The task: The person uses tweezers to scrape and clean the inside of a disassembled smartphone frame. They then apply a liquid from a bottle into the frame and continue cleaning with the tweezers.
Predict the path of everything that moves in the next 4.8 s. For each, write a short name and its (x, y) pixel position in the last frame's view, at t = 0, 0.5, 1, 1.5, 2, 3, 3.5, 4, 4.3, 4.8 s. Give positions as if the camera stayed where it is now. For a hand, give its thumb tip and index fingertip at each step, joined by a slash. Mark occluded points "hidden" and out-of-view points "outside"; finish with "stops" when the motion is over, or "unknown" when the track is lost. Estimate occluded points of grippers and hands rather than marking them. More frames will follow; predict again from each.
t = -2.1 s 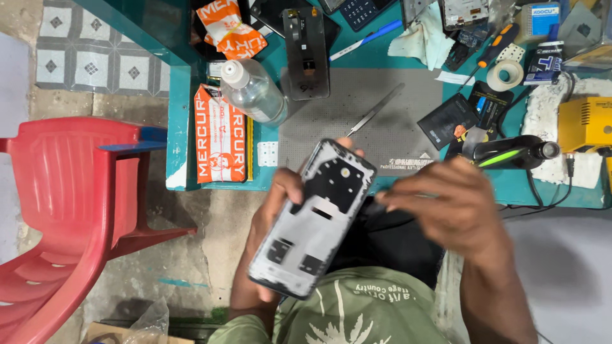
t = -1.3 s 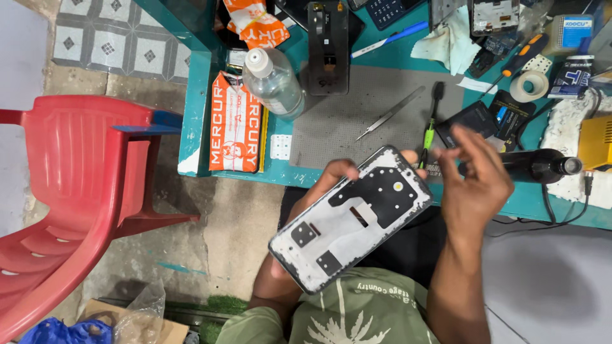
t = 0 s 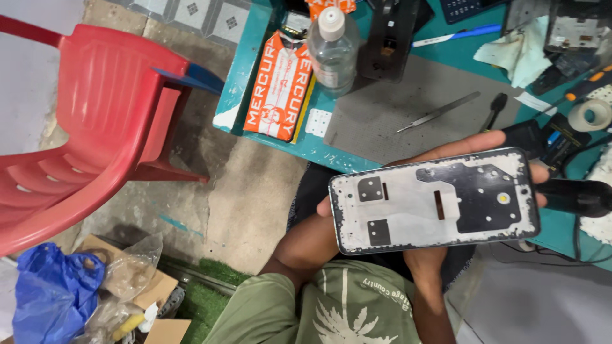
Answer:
disassembled smartphone frame: (434, 201) (429, 215) (415, 198) (426, 201) (423, 198) (386, 180) (340, 173) (349, 181) (371, 188) (417, 233)
left hand: (320, 206)/(496, 137) (342, 216)/(484, 121) (425, 278)/(371, 147) (439, 303)/(379, 154) (440, 299)/(385, 157) (338, 162)/(323, 85) (274, 130)/(312, 86) (296, 135)/(323, 92) (330, 164)/(332, 106) (396, 316)/(382, 175)
right hand: (403, 221)/(418, 207) (417, 224)/(434, 210) (474, 260)/(461, 239) (468, 266)/(454, 252) (461, 264)/(448, 253) (466, 255)/(447, 233) (452, 255)/(471, 240) (417, 314)/(418, 314) (398, 319)/(397, 318) (483, 254)/(480, 242)

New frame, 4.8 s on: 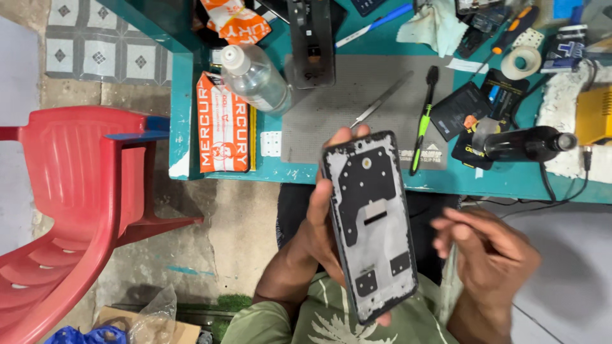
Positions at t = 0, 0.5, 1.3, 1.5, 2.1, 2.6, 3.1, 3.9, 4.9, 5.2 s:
disassembled smartphone frame: (371, 226) (390, 255) (391, 250) (386, 252) (364, 252) (358, 248) (349, 242) (367, 239) (376, 248) (378, 248)
left hand: (378, 311)/(315, 183) (373, 322)/(358, 247) (361, 333)/(378, 223) (352, 332)/(375, 219) (330, 325)/(339, 199) (355, 277)/(342, 176) (358, 252)/(346, 155) (357, 293)/(357, 150) (334, 333)/(357, 161) outside/(358, 162)
right hand: (458, 223)/(453, 211) (433, 196)/(434, 182) (425, 177)/(440, 182) (445, 154)/(457, 157) (430, 175)/(430, 162) (427, 179)/(437, 177) (441, 173)/(432, 172) (441, 167)/(426, 168) stops

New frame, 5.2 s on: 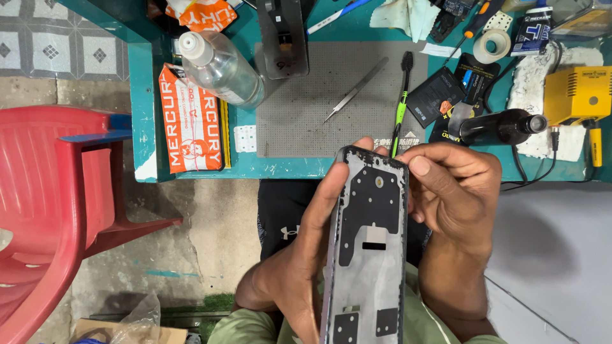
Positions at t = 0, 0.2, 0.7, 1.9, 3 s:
disassembled smartphone frame: (366, 253) (367, 255) (362, 256) (359, 268) (349, 261)
left hand: outside/(340, 161) outside/(339, 165) outside/(332, 181) (326, 338)/(318, 221) outside/(324, 173)
right hand: (423, 161)/(406, 160) (423, 161)/(407, 160) (419, 166)/(404, 161) (424, 190)/(412, 174) (443, 192)/(430, 179)

